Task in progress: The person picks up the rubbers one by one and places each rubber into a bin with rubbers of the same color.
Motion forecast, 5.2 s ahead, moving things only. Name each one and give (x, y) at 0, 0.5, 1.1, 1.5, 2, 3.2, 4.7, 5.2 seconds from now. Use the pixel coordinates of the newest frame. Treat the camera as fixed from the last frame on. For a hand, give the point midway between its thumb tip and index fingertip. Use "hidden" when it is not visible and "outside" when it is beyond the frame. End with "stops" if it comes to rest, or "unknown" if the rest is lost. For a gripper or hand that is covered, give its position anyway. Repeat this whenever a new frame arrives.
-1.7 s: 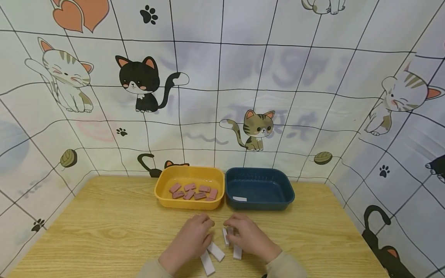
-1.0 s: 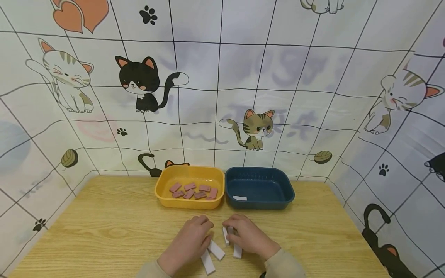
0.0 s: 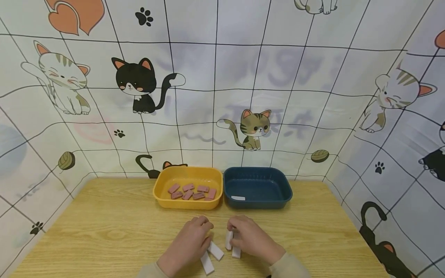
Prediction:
white rectangular rubber: (229, 240) (232, 241) (235, 239) (240, 233) (248, 213) (254, 194) stops
left hand: (215, 233) (216, 233) (219, 233) (219, 231) (222, 228) (232, 220) (237, 217) (237, 216)
right hand: (232, 237) (240, 239) (239, 237) (246, 233) (255, 215) (260, 196) stops

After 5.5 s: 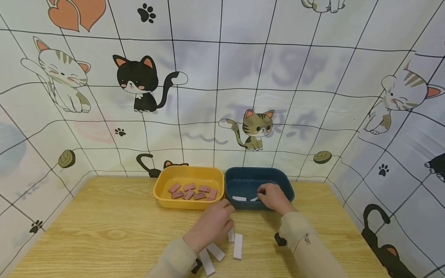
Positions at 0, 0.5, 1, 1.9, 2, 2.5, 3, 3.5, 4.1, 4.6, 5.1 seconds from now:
white rectangular rubber: (207, 263) (207, 263) (207, 263) (207, 263) (207, 263) (207, 263) (206, 261) (206, 261) (206, 261) (214, 255) (224, 241)
left hand: (236, 216) (233, 217) (226, 219) (216, 221) (215, 221) (212, 223) stops
right hand: (260, 195) (256, 196) (243, 212) (226, 243) (224, 247) (214, 266) (211, 272) (212, 274) (213, 271) (225, 263) (235, 247)

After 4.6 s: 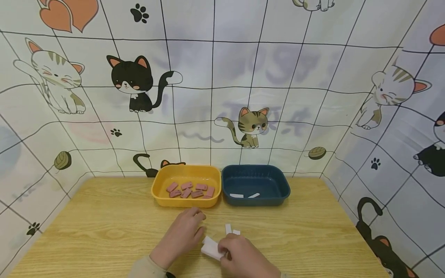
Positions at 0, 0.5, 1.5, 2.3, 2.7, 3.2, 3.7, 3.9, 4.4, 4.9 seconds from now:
white rectangular rubber: (212, 252) (222, 237) (251, 201) (262, 194) (262, 193) (261, 190) (262, 189) (262, 188) (263, 191) (263, 194)
left hand: (207, 224) (209, 223) (216, 224) (216, 225) (216, 225) (220, 226) (232, 223) (235, 222) (238, 221) (233, 220)
right hand: (223, 259) (233, 243) (261, 206) (271, 195) stops

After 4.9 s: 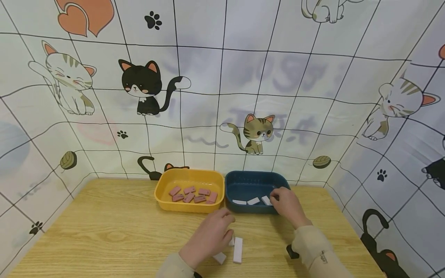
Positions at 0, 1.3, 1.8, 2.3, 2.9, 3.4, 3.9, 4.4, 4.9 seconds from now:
white rectangular rubber: (219, 257) (219, 257) (219, 257) (219, 257) (219, 257) (214, 254) (214, 254) (217, 253) (226, 243)
left hand: (237, 226) (227, 228) (222, 226) (218, 223) (214, 222) (213, 224) (214, 224) (216, 225) (219, 227)
right hand: (274, 199) (248, 221) (238, 231) (231, 241) (223, 254) (222, 261) (223, 264) (225, 261) (235, 249)

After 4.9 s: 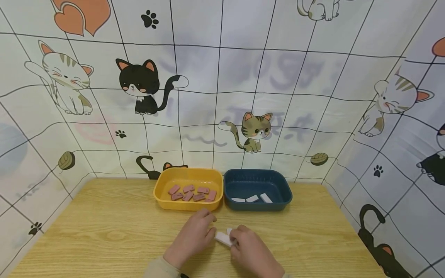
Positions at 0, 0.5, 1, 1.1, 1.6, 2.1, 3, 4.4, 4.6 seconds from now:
white rectangular rubber: (225, 239) (233, 229) (242, 219) (243, 217) (250, 210) (257, 203) (270, 192) (275, 193) (274, 195)
left hand: (218, 225) (222, 228) (225, 230) (226, 230) (231, 232) (236, 228) (243, 222) (251, 221) (250, 221)
right hand: (234, 246) (242, 236) (251, 227) (253, 225) (261, 217) (268, 212) (280, 199) stops

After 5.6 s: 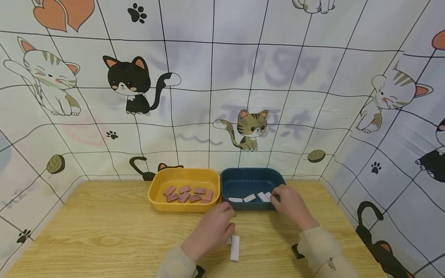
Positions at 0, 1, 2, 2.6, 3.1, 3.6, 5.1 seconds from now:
white rectangular rubber: (235, 249) (235, 249) (235, 249) (235, 249) (235, 248) (235, 248) (237, 236)
left hand: (238, 221) (231, 220) (227, 233) (226, 242) (225, 247) (224, 245) (223, 239)
right hand: (275, 199) (250, 215) (240, 235) (237, 240) (237, 241) (237, 242) (246, 235)

